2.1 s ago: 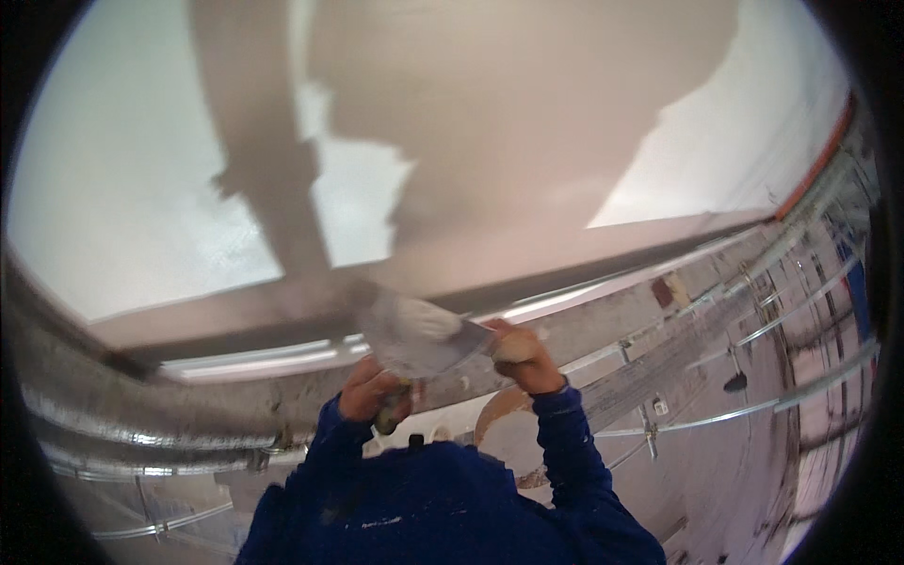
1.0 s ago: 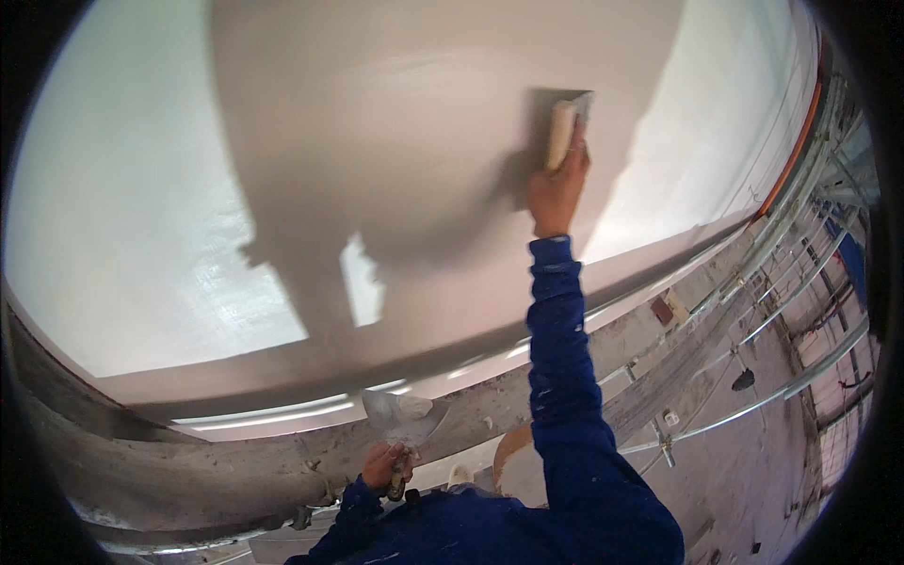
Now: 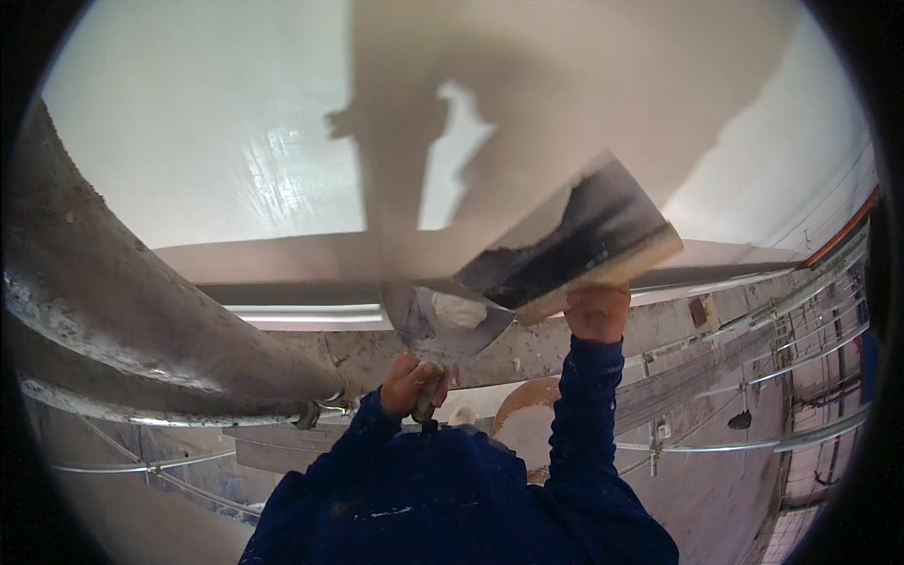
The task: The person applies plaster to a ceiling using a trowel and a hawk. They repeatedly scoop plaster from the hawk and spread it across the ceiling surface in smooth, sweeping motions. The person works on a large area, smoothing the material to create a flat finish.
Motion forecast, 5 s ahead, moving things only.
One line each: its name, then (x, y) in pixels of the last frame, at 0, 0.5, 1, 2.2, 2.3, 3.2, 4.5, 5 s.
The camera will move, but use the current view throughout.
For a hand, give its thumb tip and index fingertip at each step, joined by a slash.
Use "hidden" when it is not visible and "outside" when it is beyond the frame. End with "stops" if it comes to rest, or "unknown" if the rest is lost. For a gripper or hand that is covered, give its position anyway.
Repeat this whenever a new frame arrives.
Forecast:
wide rectangular scraper with wooden grip: (579, 243) (618, 296) (743, 172) (361, 61) (424, 124) (569, 321) (695, 145) (441, 44)
fan-shaped putty knife with dark handle: (442, 332) (487, 299) (481, 314) (417, 339) (424, 340) (551, 298) (461, 338) (405, 363)
left hand: (429, 360)/(450, 379) (480, 329)/(492, 331) (477, 343)/(486, 354) (419, 359)/(430, 371) (418, 366)/(430, 377) (531, 307)/(557, 275) (444, 359)/(460, 333) (406, 369)/(412, 345)
right hand: (582, 298)/(592, 256) (615, 333)/(618, 312) (728, 187)/(743, 167) (379, 148)/(387, 61) (434, 213)/(444, 140) (585, 337)/(569, 328) (679, 158)/(706, 134) (422, 104)/(477, 37)

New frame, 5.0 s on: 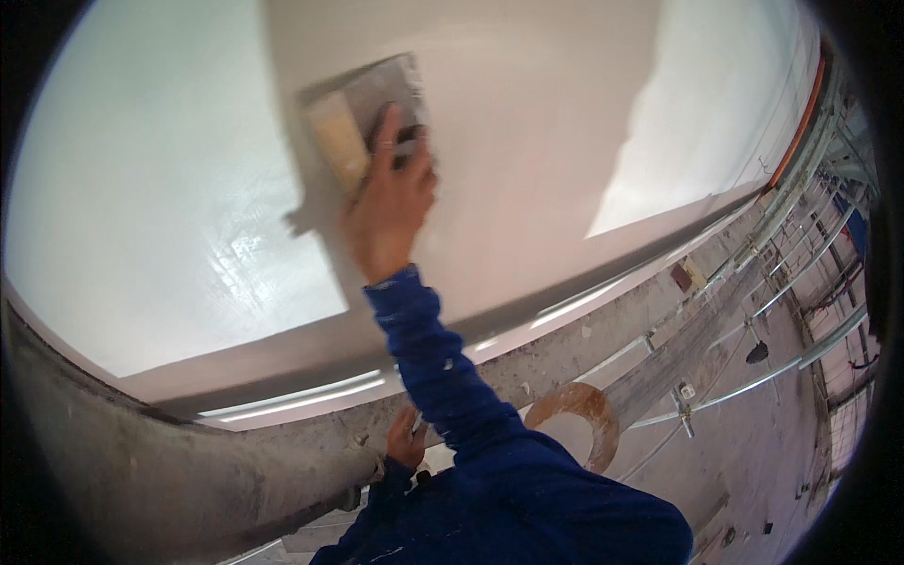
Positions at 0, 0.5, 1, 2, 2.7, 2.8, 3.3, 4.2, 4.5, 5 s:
wide rectangular scraper with wooden grip: (370, 127) (532, 254) (565, 333) (635, 143) (320, 196) (303, 213) (537, 285) (589, 309) (656, 214) (633, 175)
fan-shaped putty knife with dark handle: (418, 421) (439, 406) (513, 357) (451, 381) (438, 377) (437, 377) (446, 383) (477, 344) (465, 356) (444, 368)
left hand: (421, 427)/(420, 403) (446, 431)/(460, 430) (504, 380)/(514, 394) (452, 401)/(464, 415) (420, 409)/(432, 421) (417, 410)/(429, 421) (449, 401)/(458, 409) (476, 366)/(484, 369) (466, 378)/(475, 377) (443, 392)/(454, 399)
right hand: (368, 189)/(402, 113) (523, 320)/(525, 309) (570, 362)/(559, 334) (625, 163)/(648, 128) (358, 245)/(370, 184) (340, 257)/(345, 196) (541, 326)/(539, 303) (599, 324)/(595, 319) (646, 236)/(651, 224) (615, 195)/(640, 170)

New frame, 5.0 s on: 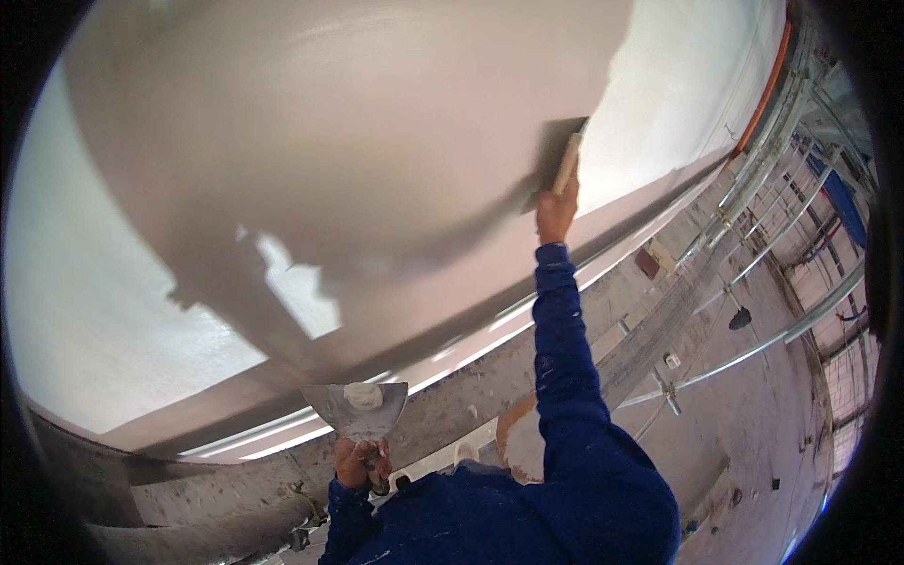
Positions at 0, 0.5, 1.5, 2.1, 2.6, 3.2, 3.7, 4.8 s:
wide rectangular scraper with wooden grip: (568, 167) (601, 179) (492, 394) (602, 213) (576, 169) (601, 152) (549, 275) (593, 155)
fan-shaped putty knife with dark handle: (362, 415) (369, 422) (453, 391) (400, 412) (393, 414) (391, 409) (422, 391) (387, 432)
left hand: (360, 443)/(379, 444) (370, 452)/(381, 441) (445, 390)/(449, 362) (400, 425)/(395, 404) (395, 427)/(390, 406) (394, 429)/(388, 409) (431, 425)/(433, 422) (397, 462)/(404, 460)
right hand: (548, 194)/(576, 160) (580, 207)/(601, 178) (519, 405)/(508, 399) (596, 235)/(596, 231) (565, 193)/(583, 167) (592, 177)/(606, 152) (545, 315)/(548, 300) (582, 172)/(602, 143)

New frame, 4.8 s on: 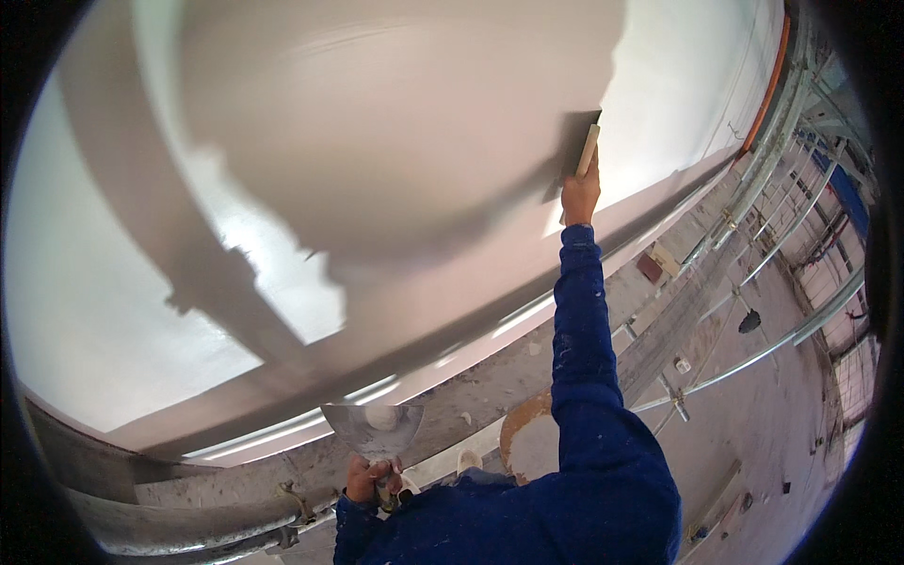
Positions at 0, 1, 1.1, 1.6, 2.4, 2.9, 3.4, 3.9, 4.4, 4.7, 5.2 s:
wide rectangular scraper with wooden grip: (585, 158) (473, 427) (461, 429) (429, 437) (613, 175) (596, 140) (382, 158) (204, 285) (486, 394) (486, 413) (603, 250)
fan-shaped putty knife with dark handle: (376, 435) (372, 441) (361, 429) (391, 433) (377, 429) (381, 433) (373, 442) (330, 439) (381, 448) (401, 433) (395, 423)
left hand: (384, 464)/(393, 463) (374, 473)/(386, 476) (376, 464)/(382, 458) (380, 435)/(382, 416) (367, 451)/(371, 423) (371, 458)/(374, 429) (369, 463)/(365, 440) (345, 461)/(348, 458) (378, 472)/(401, 482) (394, 457)/(416, 472) (397, 448)/(415, 450)
right hand: (574, 176)/(594, 146) (470, 450)/(461, 422) (476, 448)/(470, 418) (444, 441)/(430, 432) (614, 192)/(616, 183) (585, 149)/(592, 131) (365, 210)/(405, 148) (228, 336)/(223, 294) (482, 421)/(475, 388) (505, 427)/(490, 411) (600, 276)/(604, 264)

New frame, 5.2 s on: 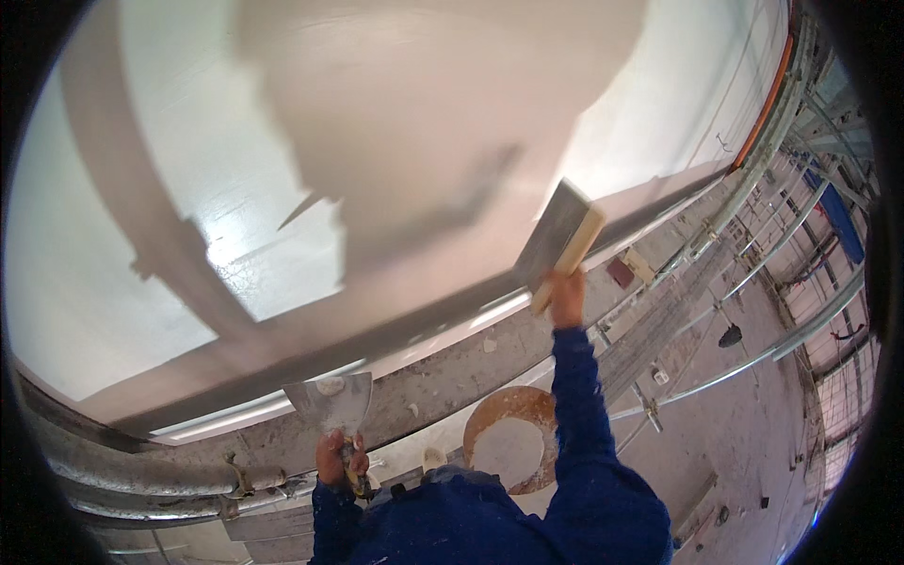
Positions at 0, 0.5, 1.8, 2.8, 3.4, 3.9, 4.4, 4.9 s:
wide rectangular scraper with wooden grip: (558, 247) (579, 113) (148, 299) (497, 251) (544, 132) (316, 191) (159, 281) (362, 376)
fan-shaped putty knife with dark handle: (333, 407) (315, 428) (284, 443) (281, 403) (314, 428) (320, 429) (308, 441) (294, 442)
left hand: (333, 431)/(352, 436) (313, 449)/(337, 458) (293, 457)/(306, 471) (283, 428)/(305, 428) (320, 446)/(332, 460) (322, 449)/(330, 464) (309, 462)/(316, 474) (293, 465)/(307, 478)
right hand: (553, 274)/(559, 262) (566, 138)/(586, 105) (183, 329)/(155, 292) (500, 295)/(503, 283) (529, 159)/(552, 122) (311, 243)/(320, 191) (185, 331)/(172, 286) (369, 427)/(366, 394)

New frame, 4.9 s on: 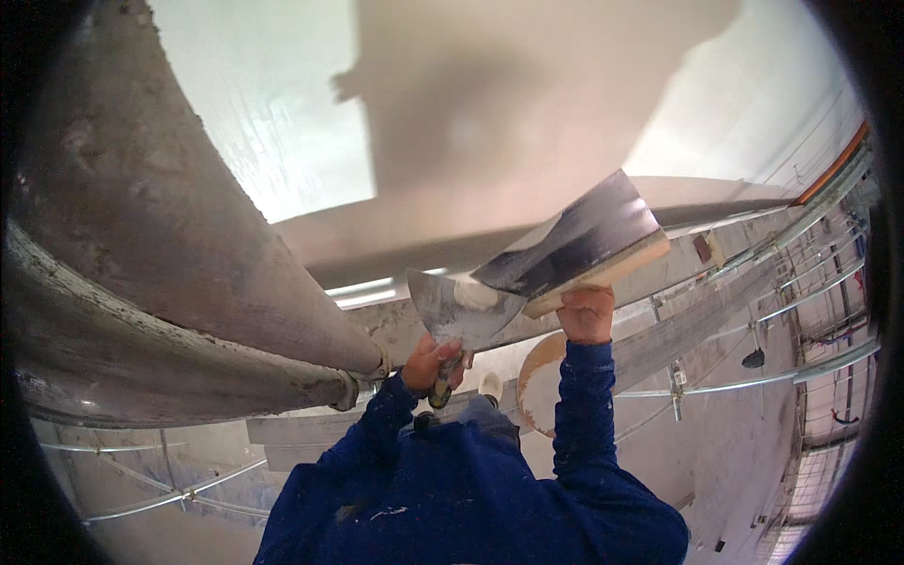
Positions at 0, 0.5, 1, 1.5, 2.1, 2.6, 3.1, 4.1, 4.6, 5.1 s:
wide rectangular scraper with wooden grip: (579, 247) (579, 267) (723, 134) (702, 69) outside (490, 139) (607, 274) (744, 121) (727, 86) (675, 24)
fan-shaped putty knife with dark handle: (460, 316) (442, 293) (444, 303) (451, 302) (444, 303) (447, 308) (527, 268) (493, 278) (477, 286) (480, 302)
left hand: (456, 342)/(462, 359) (441, 323)/(452, 337) (449, 329)/(455, 332) (455, 326)/(460, 342) (451, 333)/(456, 348) (450, 333)/(458, 344) (524, 296)/(530, 300) (481, 307)/(494, 267) (468, 312)/(477, 274) (468, 325)/(479, 293)
right hand: (570, 299)/(577, 266) (584, 307)/(584, 276) (713, 142)/(719, 132) (692, 84)/(717, 66) (439, 25)/outside (524, 194)/(518, 174) (595, 310)/(594, 272) (740, 130)/(742, 127) (721, 95)/(734, 82) (659, 42)/(686, 22)

